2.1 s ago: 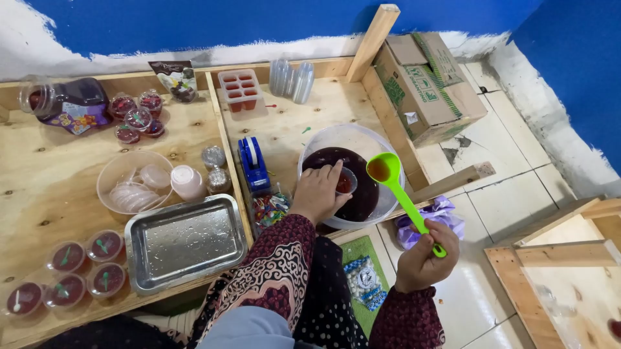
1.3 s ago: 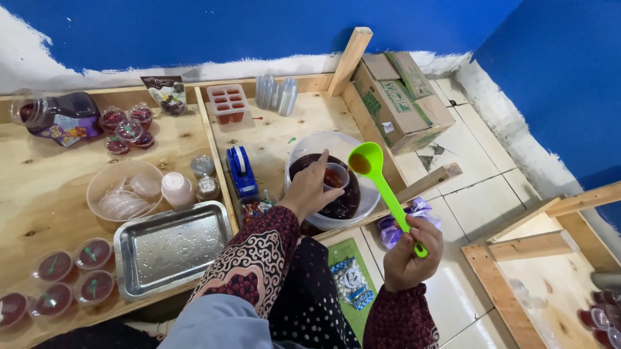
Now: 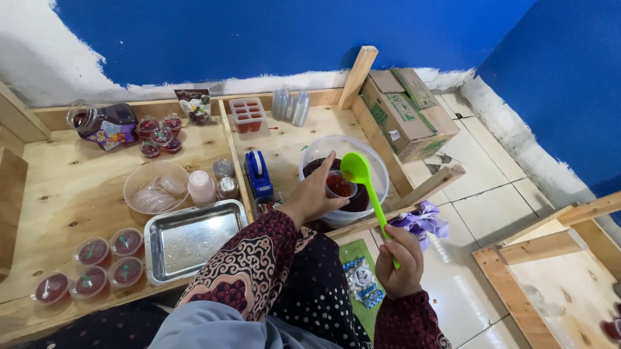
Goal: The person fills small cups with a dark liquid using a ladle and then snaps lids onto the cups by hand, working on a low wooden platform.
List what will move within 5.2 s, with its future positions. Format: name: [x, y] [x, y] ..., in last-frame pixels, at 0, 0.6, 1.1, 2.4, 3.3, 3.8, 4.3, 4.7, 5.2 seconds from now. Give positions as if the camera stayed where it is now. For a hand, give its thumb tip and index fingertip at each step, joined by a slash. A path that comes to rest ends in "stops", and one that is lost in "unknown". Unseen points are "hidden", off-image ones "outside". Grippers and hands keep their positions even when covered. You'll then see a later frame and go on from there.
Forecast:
green plastic ladle: [370, 191] [368, 190] [354, 199] [323, 185] stops
small clear plastic cup of red liquid: [340, 185] [329, 194] [322, 212] [189, 280] [178, 252] [182, 252] [182, 249] [165, 250] [153, 252]
left hand: [343, 204]/[332, 152] [337, 208]/[322, 163] [332, 229]/[315, 180] [199, 293]/[176, 255] [178, 261]/[170, 230] [180, 264]/[173, 232] [182, 267]/[168, 238] [165, 280]/[153, 253] [141, 258]/[126, 239]
right hand: [380, 243]/[390, 245] [395, 211]/[394, 208] [374, 213]/[385, 207] [218, 264]/[211, 258] [198, 252]/[193, 244] [198, 258]/[190, 249] [204, 253]/[196, 246] [179, 248]/[173, 245] [134, 227]/[132, 219]

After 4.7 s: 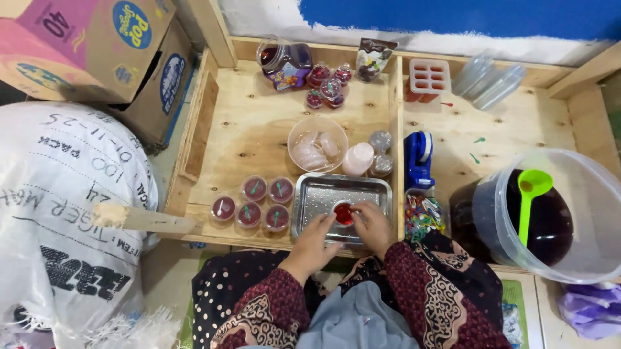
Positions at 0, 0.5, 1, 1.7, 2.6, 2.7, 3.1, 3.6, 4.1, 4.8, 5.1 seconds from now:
small clear plastic cup of red liquid: [343, 213] [331, 210] [331, 210] [337, 211] [341, 215] stops
clear round plastic lid: hidden hidden hidden [355, 214] [341, 213] stops
left hand: [340, 245]/[334, 213] [320, 210]/[310, 186] [319, 208]/[311, 185] [331, 225]/[332, 204] [333, 235]/[333, 213] [333, 236]/[335, 212] [337, 241]/[342, 220] [334, 241]/[341, 223] [334, 235]/[338, 222] [339, 233]/[333, 207] [337, 229]/[335, 204]
right hand: [353, 214]/[349, 209] [316, 175]/[315, 166] [319, 169]/[320, 168] [367, 216]/[367, 211] [349, 217]/[354, 206] [349, 216]/[354, 201] [349, 229]/[349, 203] [348, 230]/[350, 205] [351, 229]/[358, 216] [347, 230]/[349, 208] [348, 229]/[352, 209]

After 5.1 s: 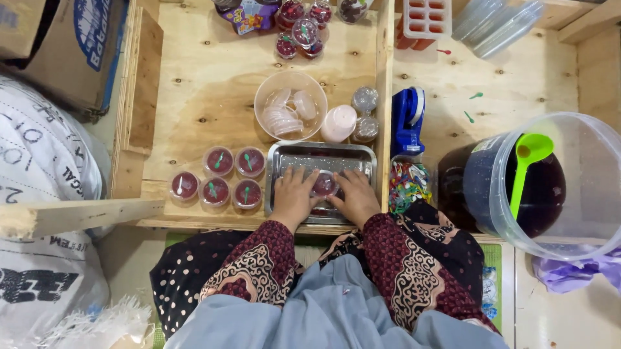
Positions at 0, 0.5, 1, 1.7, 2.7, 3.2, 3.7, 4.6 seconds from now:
right hand: [330, 198]/[335, 176] [330, 198]/[331, 172] [327, 201]/[332, 176] [330, 200]/[333, 176] [336, 201]/[335, 181] [334, 203]/[333, 178] [334, 196]/[327, 182] [331, 188]/[334, 189]

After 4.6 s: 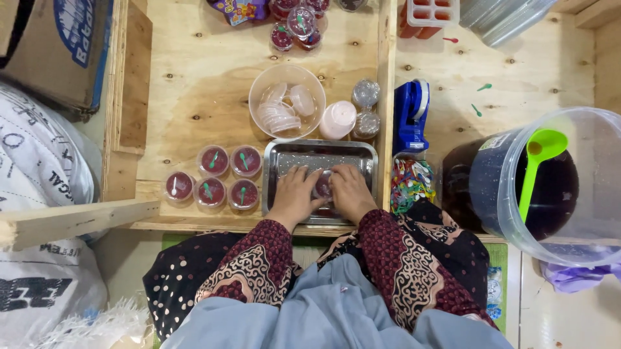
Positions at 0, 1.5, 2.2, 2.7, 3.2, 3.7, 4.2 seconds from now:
right hand: [332, 186]/[334, 187] [327, 197]/[329, 185] [327, 196]/[332, 189] [328, 190]/[332, 188] [328, 195]/[328, 192] [326, 192]/[328, 190] [332, 189]/[331, 187]

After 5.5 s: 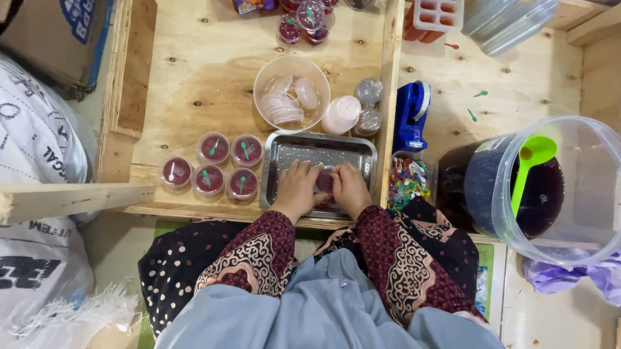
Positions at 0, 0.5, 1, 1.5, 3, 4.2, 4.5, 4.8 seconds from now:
left hand: [325, 197]/[320, 166] [327, 200]/[322, 164] [365, 213]/[370, 189] [389, 219]/[396, 199] [407, 207]/[403, 204] [391, 241]/[389, 236] [369, 261]/[374, 247] [330, 224]/[324, 224]
right hand: [335, 176]/[335, 177] [367, 166]/[364, 161] [432, 189]/[430, 184] [410, 184]/[409, 178] [415, 184]/[412, 181] [427, 187]/[428, 185] [421, 188]/[423, 184] [356, 180]/[355, 178]

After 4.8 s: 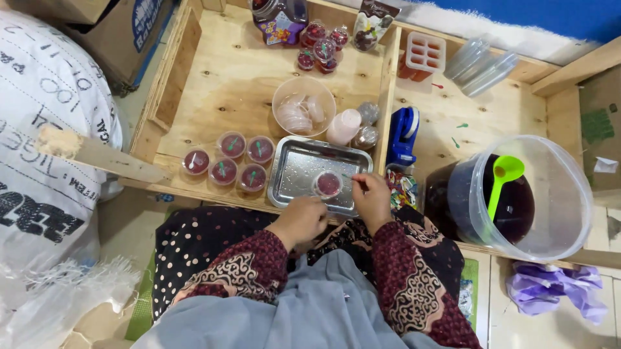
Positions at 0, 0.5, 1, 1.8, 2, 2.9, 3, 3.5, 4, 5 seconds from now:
tiny green plastic spoon: [348, 177] [322, 181] [324, 182] stops
left hand: [326, 217]/[321, 218] [307, 195]/[310, 176] [308, 196]/[315, 177] [312, 196]/[317, 176] [313, 197]/[318, 176] [313, 198]/[318, 178] [321, 198]/[325, 178] [389, 218]/[398, 193] [354, 228]/[361, 205] [322, 215]/[326, 196]
right hand: [353, 182]/[352, 179] [329, 180]/[328, 176] [330, 182]/[328, 179] [335, 180]/[334, 177] [337, 179]/[335, 176] [406, 161]/[406, 157] [416, 159]/[417, 156] [408, 152]/[410, 153] [420, 153]/[416, 157] [407, 161]/[402, 165]

